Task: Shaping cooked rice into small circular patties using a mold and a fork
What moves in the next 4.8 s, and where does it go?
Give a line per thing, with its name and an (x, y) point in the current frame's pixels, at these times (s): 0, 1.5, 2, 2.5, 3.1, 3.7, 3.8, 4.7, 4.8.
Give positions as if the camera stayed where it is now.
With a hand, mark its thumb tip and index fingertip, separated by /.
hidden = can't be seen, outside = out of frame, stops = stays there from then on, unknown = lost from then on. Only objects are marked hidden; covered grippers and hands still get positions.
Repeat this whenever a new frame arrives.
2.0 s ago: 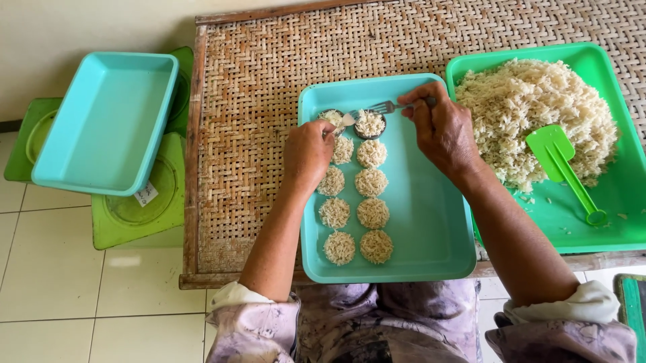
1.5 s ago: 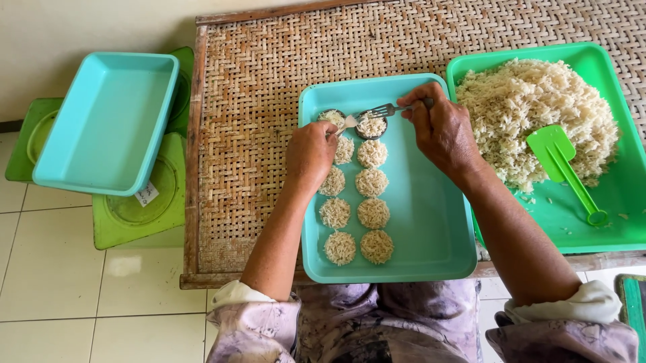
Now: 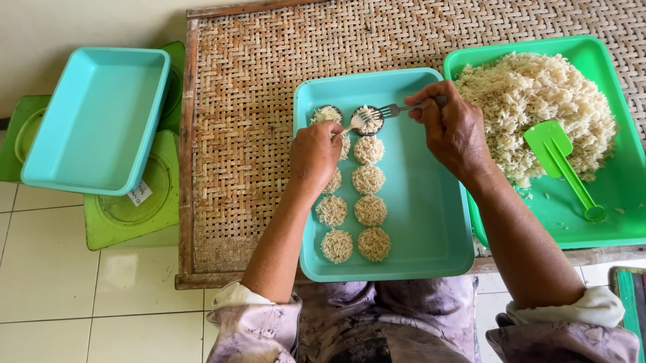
small shiny silver fork: (349, 128) (339, 127) (335, 122) (342, 122) (328, 126) (347, 125) (345, 124) (294, 126) (298, 130)
larger dark grey metal fork: (412, 107) (399, 105) (399, 97) (400, 98) (390, 99) (413, 94) (411, 97) (354, 98) (353, 97)
left hand: (339, 138)/(342, 132) (329, 140)/(333, 133) (330, 134)/(332, 129) (332, 133)/(335, 126) (321, 136)/(324, 129) (339, 133)/(342, 128) (337, 133)/(340, 126) (287, 133)/(289, 132) (290, 137)/(291, 135)
right hand: (425, 102)/(415, 104) (408, 102)/(399, 100) (411, 91)/(400, 93) (410, 94)/(400, 94) (399, 95)/(389, 96) (428, 91)/(415, 91) (423, 93)/(411, 93) (368, 92)/(361, 92) (369, 90)/(360, 92)

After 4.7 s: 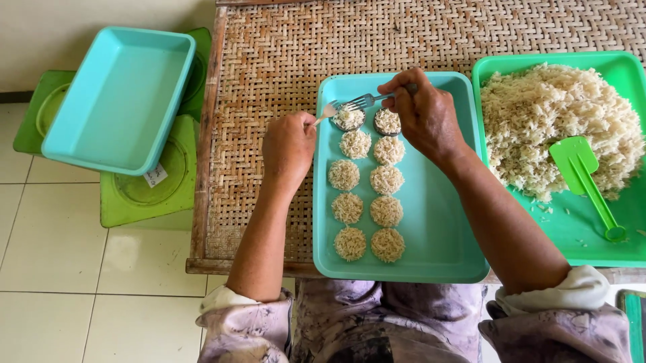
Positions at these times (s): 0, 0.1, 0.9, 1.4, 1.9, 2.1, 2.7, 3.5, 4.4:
small shiny silver fork: (319, 120) (322, 124) (331, 134) (332, 131) (328, 135) (327, 134) (327, 127) (326, 122) (304, 123)
larger dark grey metal fork: (386, 96) (384, 95) (401, 95) (393, 103) (398, 102) (393, 103) (382, 97) (383, 99) (371, 108)
left hand: (311, 127)/(313, 125) (314, 131)/(315, 129) (322, 143)/(326, 136) (324, 139)/(327, 135) (320, 145)/(324, 139) (320, 144)/(323, 138) (319, 136)/(321, 133) (317, 130)/(321, 127) (292, 134)/(295, 127)
right hand: (401, 91)/(393, 91) (401, 89)/(392, 90) (420, 88)/(404, 88) (411, 97)/(397, 97) (417, 93)/(404, 93) (413, 98)/(398, 97) (395, 92)/(384, 93) (398, 96)/(385, 93) (383, 110)/(371, 105)

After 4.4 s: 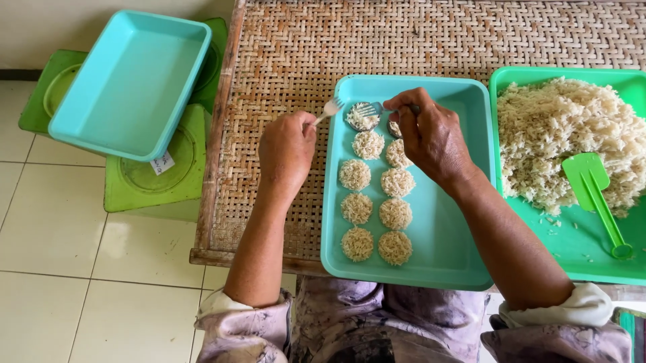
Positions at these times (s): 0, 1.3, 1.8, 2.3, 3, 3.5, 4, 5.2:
small shiny silver fork: (321, 118) (342, 128) (342, 134) (344, 131) (341, 128) (343, 129) (342, 126) (338, 131)
larger dark grey metal fork: (392, 107) (401, 113) (399, 111) (400, 112) (403, 110) (408, 106) (407, 104) (392, 103)
left hand: (308, 129)/(311, 122) (333, 138)/(336, 133) (333, 144)/(335, 139) (336, 142)/(338, 137) (330, 139)/(335, 134) (333, 137)/(337, 132) (332, 136)/(335, 132) (327, 140)/(330, 135)
right hand: (404, 110)/(392, 104) (414, 110)/(401, 107) (407, 111)/(396, 107) (412, 112)/(402, 110) (415, 109)/(402, 105) (421, 103)/(408, 100) (423, 102)/(411, 99) (402, 101)/(392, 99)

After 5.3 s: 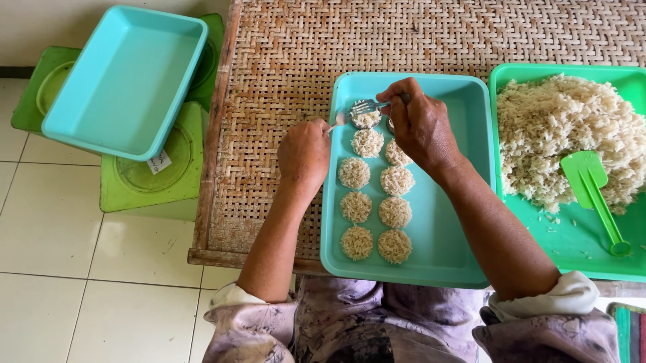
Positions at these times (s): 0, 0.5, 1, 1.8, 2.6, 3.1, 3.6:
small shiny silver fork: (333, 127) (336, 124) (336, 126) (336, 132) (347, 134) (349, 133) (345, 127)
larger dark grey metal fork: (387, 103) (390, 101) (401, 100) (399, 105) (405, 109) (411, 107) (403, 102)
left hand: (322, 136)/(325, 132) (325, 134)/(329, 131) (327, 136)/(329, 133) (328, 141)/(330, 137) (337, 142)/(342, 136) (340, 141)/(343, 135) (337, 135)/(340, 130)
right hand: (396, 100)/(386, 98) (402, 98)/(391, 96) (419, 95)/(408, 94) (407, 102)/(396, 98) (417, 104)/(405, 102) (426, 104)/(414, 102) (415, 102)/(404, 96)

